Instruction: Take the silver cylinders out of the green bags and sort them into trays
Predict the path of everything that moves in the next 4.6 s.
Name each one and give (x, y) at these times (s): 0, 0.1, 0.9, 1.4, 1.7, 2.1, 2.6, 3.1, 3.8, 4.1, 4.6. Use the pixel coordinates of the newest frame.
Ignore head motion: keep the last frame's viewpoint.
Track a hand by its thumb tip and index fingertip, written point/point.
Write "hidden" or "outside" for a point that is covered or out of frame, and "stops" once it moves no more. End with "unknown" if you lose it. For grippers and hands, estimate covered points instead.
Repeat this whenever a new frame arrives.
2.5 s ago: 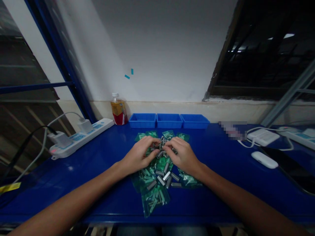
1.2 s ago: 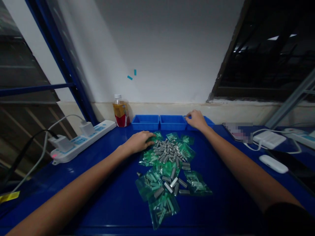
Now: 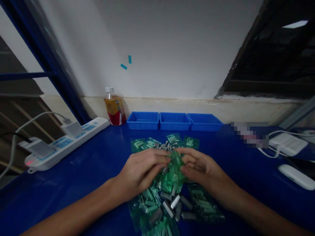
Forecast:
small green bag: (174, 164) (177, 156) (135, 113) hidden hidden hidden hidden hidden hidden hidden hidden
small green bag: (138, 145) (138, 145) (138, 145) (138, 145) (137, 144) (166, 158) (182, 161) (151, 116) (147, 125) stops
left hand: (162, 163)/(170, 161) (164, 163)/(171, 160) (133, 114)/(132, 114) (143, 134)/(145, 129) (137, 148)/(140, 136) (151, 149)/(158, 149) (169, 154)/(170, 159) (146, 115)/(143, 117) (157, 143)/(158, 142) (186, 162)/(178, 164) (180, 169)/(185, 162)
right hand: (179, 164)/(175, 150) (181, 161)/(179, 148) (182, 163)/(178, 159) (180, 163)/(178, 161) (178, 166)/(176, 165) (181, 164)/(178, 166) (189, 162)/(184, 162) (183, 167)/(177, 163) (180, 169)/(175, 165) (184, 168)/(180, 164) (185, 160)/(184, 171)

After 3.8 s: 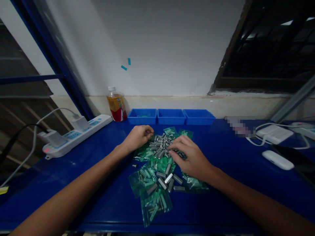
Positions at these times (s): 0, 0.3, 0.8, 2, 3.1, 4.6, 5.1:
small green bag: (149, 136) (149, 136) (149, 136) (149, 136) (169, 140) (146, 116) (146, 116)
short silver cylinder: hidden (174, 146) (174, 145) (191, 116) hidden hidden hidden
left hand: (154, 135)/(155, 134) (175, 144)/(170, 147) (171, 151)/(176, 146) (146, 140)/(141, 140) (164, 136)/(162, 146) (154, 135)/(151, 137) (155, 139)/(153, 139)
right hand: (172, 152)/(168, 150) (174, 150)/(170, 147) (175, 144)/(175, 153) (192, 114)/(193, 117) (180, 147)/(167, 139) (176, 147)/(169, 146) (172, 150)/(168, 150)

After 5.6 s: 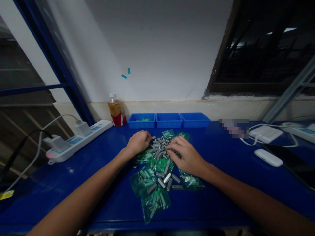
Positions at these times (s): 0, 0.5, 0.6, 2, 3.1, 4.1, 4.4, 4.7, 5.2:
long silver cylinder: hidden (170, 144) (171, 144) (162, 117) hidden hidden hidden hidden hidden
large green bag: (156, 202) (156, 202) (156, 202) (156, 202) (156, 202) (147, 206) (149, 189) (149, 189) (153, 188)
left hand: (151, 138)/(150, 140) (168, 141)/(168, 145) (167, 141)/(168, 143) (148, 146)/(150, 143) (163, 142)/(160, 142) (158, 139)/(158, 139) (158, 139)/(159, 139) (157, 139)/(158, 138) (159, 140)/(160, 143)
right hand: (169, 151)/(165, 150) (171, 147)/(170, 146) (171, 146)/(171, 146) (162, 118)/(165, 117) (165, 147)/(163, 145) (151, 228)/(159, 216) (154, 198)/(154, 193) (156, 199)/(155, 196) (162, 156)/(161, 149)

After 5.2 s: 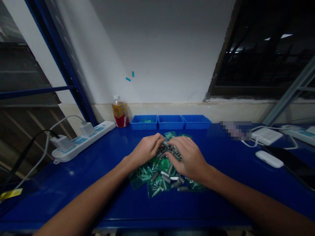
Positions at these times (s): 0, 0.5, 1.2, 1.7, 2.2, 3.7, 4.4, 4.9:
long silver cylinder: (165, 140) (167, 144) (169, 143) (168, 139) (167, 140) (168, 118) (162, 122) (162, 122)
left hand: (163, 141)/(163, 144) (166, 142)/(165, 148) (165, 142)/(166, 142) (165, 141)/(165, 141) (164, 141)/(165, 140) (153, 149)/(154, 148) (153, 149)/(154, 148) (164, 141)/(163, 144)
right hand: (166, 156)/(165, 149) (170, 149)/(169, 147) (170, 145)/(169, 139) (169, 144)/(168, 139) (169, 142)/(168, 140) (167, 119)/(170, 118) (163, 121)/(164, 121) (167, 145)/(167, 143)

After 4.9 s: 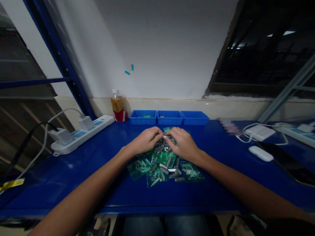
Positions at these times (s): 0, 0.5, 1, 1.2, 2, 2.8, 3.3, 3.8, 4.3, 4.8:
long silver cylinder: (164, 136) (164, 133) (169, 113) hidden hidden hidden hidden hidden hidden hidden
long silver cylinder: hidden hidden hidden hidden (163, 133) (160, 128) (168, 111) hidden hidden hidden
left hand: (163, 135)/(162, 138) (163, 136)/(164, 134) (158, 140)/(163, 138) (157, 139)/(158, 138) (160, 132)/(160, 138) (158, 129)/(158, 130) (159, 136)/(156, 134) (154, 135)/(157, 133) (154, 134)/(158, 132) (157, 129)/(157, 128)
right hand: (165, 139)/(166, 137) (167, 135)/(165, 135) (170, 115)/(171, 115) (168, 116)/(171, 115) (166, 137)/(163, 135) (161, 134)/(161, 128) (168, 113)/(169, 113) (167, 118)/(170, 118) (164, 117)/(167, 116) (162, 127)/(160, 124)

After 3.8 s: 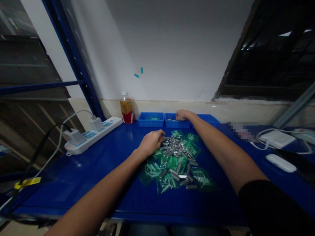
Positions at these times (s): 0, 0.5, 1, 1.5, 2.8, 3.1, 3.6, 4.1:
long silver cylinder: hidden hidden (167, 131) (175, 136) (177, 136) (179, 131) (177, 115) (173, 118)
left hand: (163, 138)/(165, 136) (163, 137)/(166, 135) (166, 132)/(166, 131) (175, 139)/(176, 136) (175, 140)/(178, 136) (175, 130)/(176, 132) (176, 116)/(174, 122) (162, 138)/(162, 137)
right hand: (175, 121)/(177, 120) (172, 119)/(174, 118) (171, 130)/(169, 127) (179, 138)/(176, 140) (180, 139)/(177, 141) (179, 135)/(178, 131) (179, 115)/(178, 115) (178, 118)/(176, 119)

